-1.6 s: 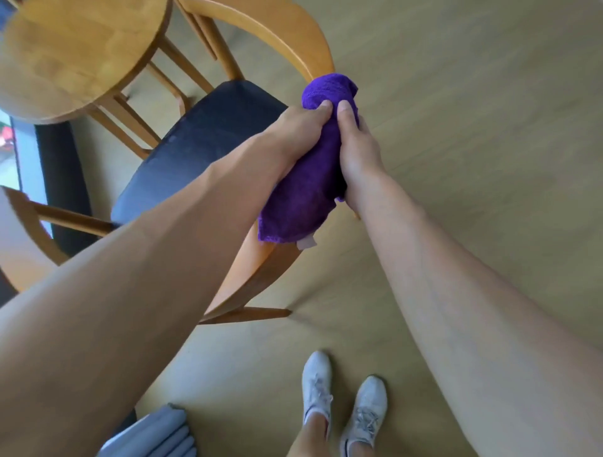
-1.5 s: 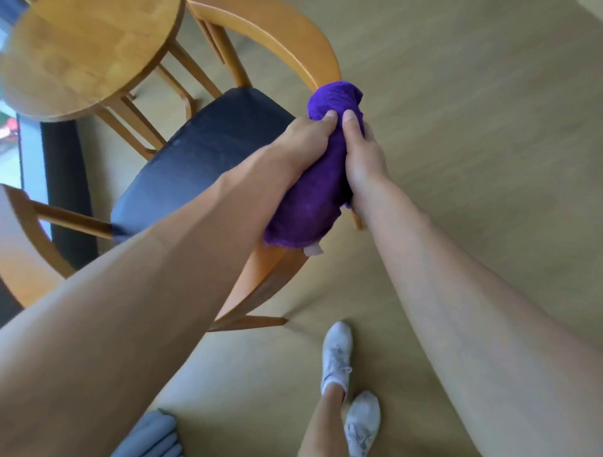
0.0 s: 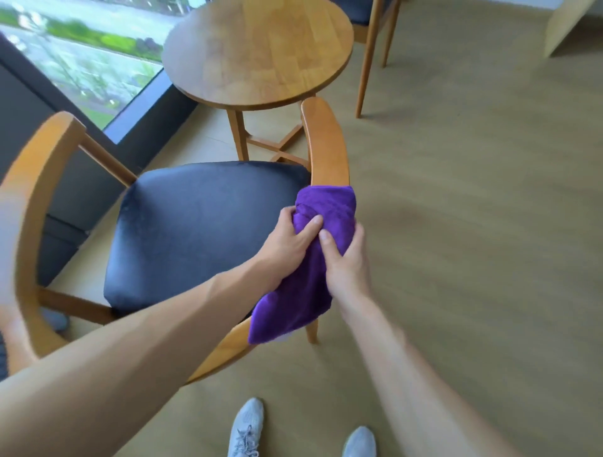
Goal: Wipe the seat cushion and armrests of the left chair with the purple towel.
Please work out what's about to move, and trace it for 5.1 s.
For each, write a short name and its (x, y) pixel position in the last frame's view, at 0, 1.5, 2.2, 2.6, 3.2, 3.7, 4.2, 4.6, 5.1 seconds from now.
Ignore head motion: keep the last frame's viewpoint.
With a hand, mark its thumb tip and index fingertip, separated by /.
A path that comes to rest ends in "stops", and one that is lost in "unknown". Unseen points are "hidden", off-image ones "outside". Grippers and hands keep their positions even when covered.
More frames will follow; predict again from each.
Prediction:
purple towel: (309, 264) (328, 153) (322, 211) (307, 283) (308, 290) (312, 296) (310, 296) (306, 296) (321, 291)
left hand: (321, 212)/(307, 207) (314, 112)/(299, 113) (336, 218)/(318, 200) (333, 308)/(324, 295) (290, 298)/(296, 284) (293, 297)/(292, 282) (290, 299)/(302, 301) (294, 305)/(300, 294) (322, 299)/(313, 292)
right hand: (327, 237)/(350, 223) (328, 119)/(331, 122) (354, 217)/(333, 211) (328, 297)/(318, 273) (317, 278)/(306, 268) (317, 277)/(312, 268) (314, 289)/(309, 279) (313, 299)/(308, 287) (329, 275)/(317, 270)

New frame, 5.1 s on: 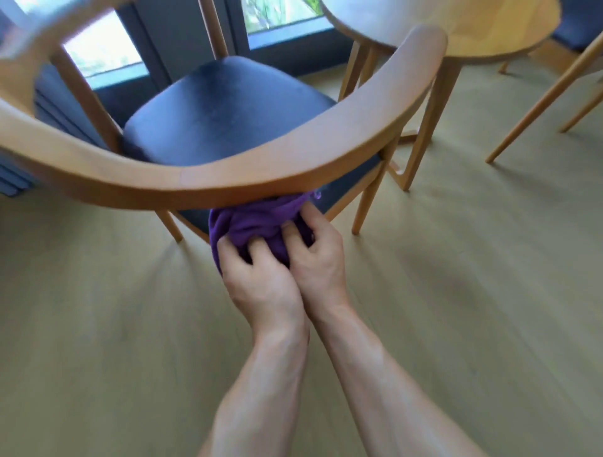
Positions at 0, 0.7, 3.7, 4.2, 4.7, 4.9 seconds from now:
purple towel: (262, 226) (427, 87) hidden hidden outside (442, 39)
left hand: (254, 235)/(249, 217) (411, 105)/(396, 97) unknown
right hand: (286, 220)/(278, 204) (426, 88)/(436, 53) unknown

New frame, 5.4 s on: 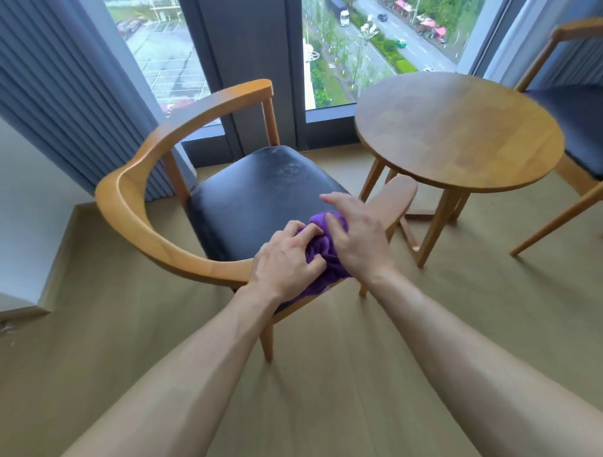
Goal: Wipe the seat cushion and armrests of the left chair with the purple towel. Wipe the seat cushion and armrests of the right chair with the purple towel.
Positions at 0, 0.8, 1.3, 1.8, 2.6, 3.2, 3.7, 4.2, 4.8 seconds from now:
purple towel: (320, 254) (265, 263) (372, 213) (521, 115) outside (590, 102) (553, 88) (554, 90) (575, 92)
left hand: (321, 253)/(322, 234) (279, 252)/(273, 254) (400, 185)/(377, 187) (516, 98)/(518, 102) outside outside/(588, 94) (564, 87)/(556, 81) (560, 86)/(554, 79) (577, 86)/(578, 79)
right hand: (331, 213)/(324, 196) (295, 249)/(290, 227) (418, 205)/(410, 191) (529, 119)/(542, 97) outside outside outside outside outside

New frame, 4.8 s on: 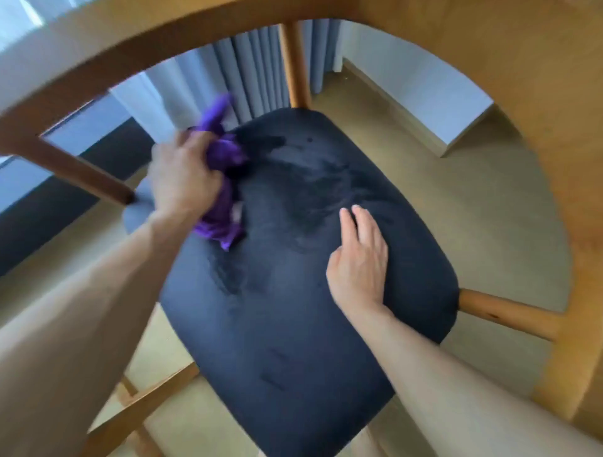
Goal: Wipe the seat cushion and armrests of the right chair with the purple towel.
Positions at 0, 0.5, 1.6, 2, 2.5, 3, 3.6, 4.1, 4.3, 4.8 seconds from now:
purple towel: (217, 179) (357, 174) (190, 183) (319, 222) (215, 261) (275, 307) (213, 326) (254, 390) (227, 361) (369, 328)
left hand: (210, 171)/(209, 140) (366, 168)/(383, 146) (188, 186)/(180, 165) (321, 250)/(330, 217) (230, 275)/(233, 245) (188, 242)/(179, 207) (209, 213)/(183, 201) (217, 233)/(184, 210) (218, 237)/(187, 206) (226, 253)/(235, 216)
right hand: (346, 253)/(349, 213) (345, 254)/(346, 217) (324, 217)/(316, 192) (347, 199)/(344, 185) (272, 237)/(264, 217) (262, 306)/(265, 248) (157, 294)/(152, 284) (221, 374)/(203, 369) (161, 341)/(157, 334) (349, 296)/(341, 278)

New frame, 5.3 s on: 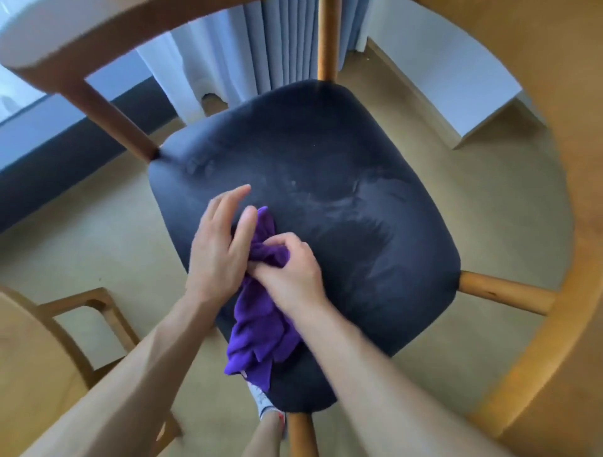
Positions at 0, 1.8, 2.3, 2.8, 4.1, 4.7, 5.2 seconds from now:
purple towel: (261, 302) (379, 171) (370, 204) (360, 238) (342, 257) (424, 253) (356, 348)
left hand: (245, 207)/(246, 189) (372, 178)/(379, 155) unknown
right hand: (246, 264)/(258, 250) (436, 172)/(419, 173) (321, 171)/(319, 152) (419, 137)/(409, 126) (369, 286)/(366, 273) (458, 218)/(442, 223) (444, 247)/(420, 220)

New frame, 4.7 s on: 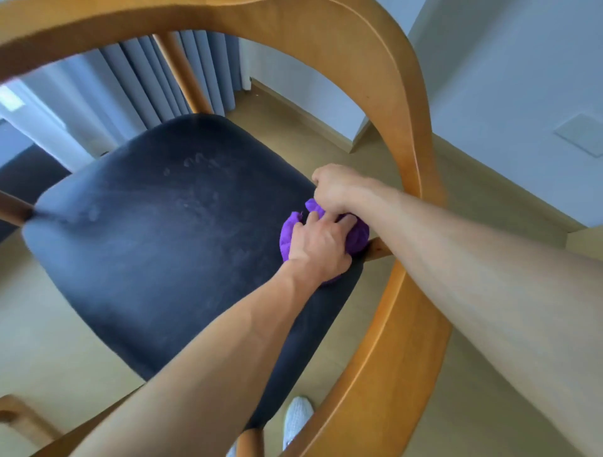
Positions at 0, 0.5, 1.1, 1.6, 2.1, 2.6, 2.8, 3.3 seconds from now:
purple towel: (322, 234) (278, 336) (253, 388) (251, 378) (242, 320) (147, 213) (287, 271) (185, 191)
left hand: (341, 251)/(347, 225) (269, 348)/(296, 340) (238, 430)/(255, 424) (247, 410)/(272, 397) (252, 359)/(253, 323) (163, 236)/(152, 220) (294, 303)/(299, 280) (199, 216)/(193, 198)
right hand: (328, 192)/(320, 201) (332, 222)/(311, 207) (323, 236)/(311, 210) (321, 232)/(313, 212) (319, 236)/(311, 208) (313, 233)/(310, 207) (319, 237)/(310, 208) (320, 231)/(312, 208)

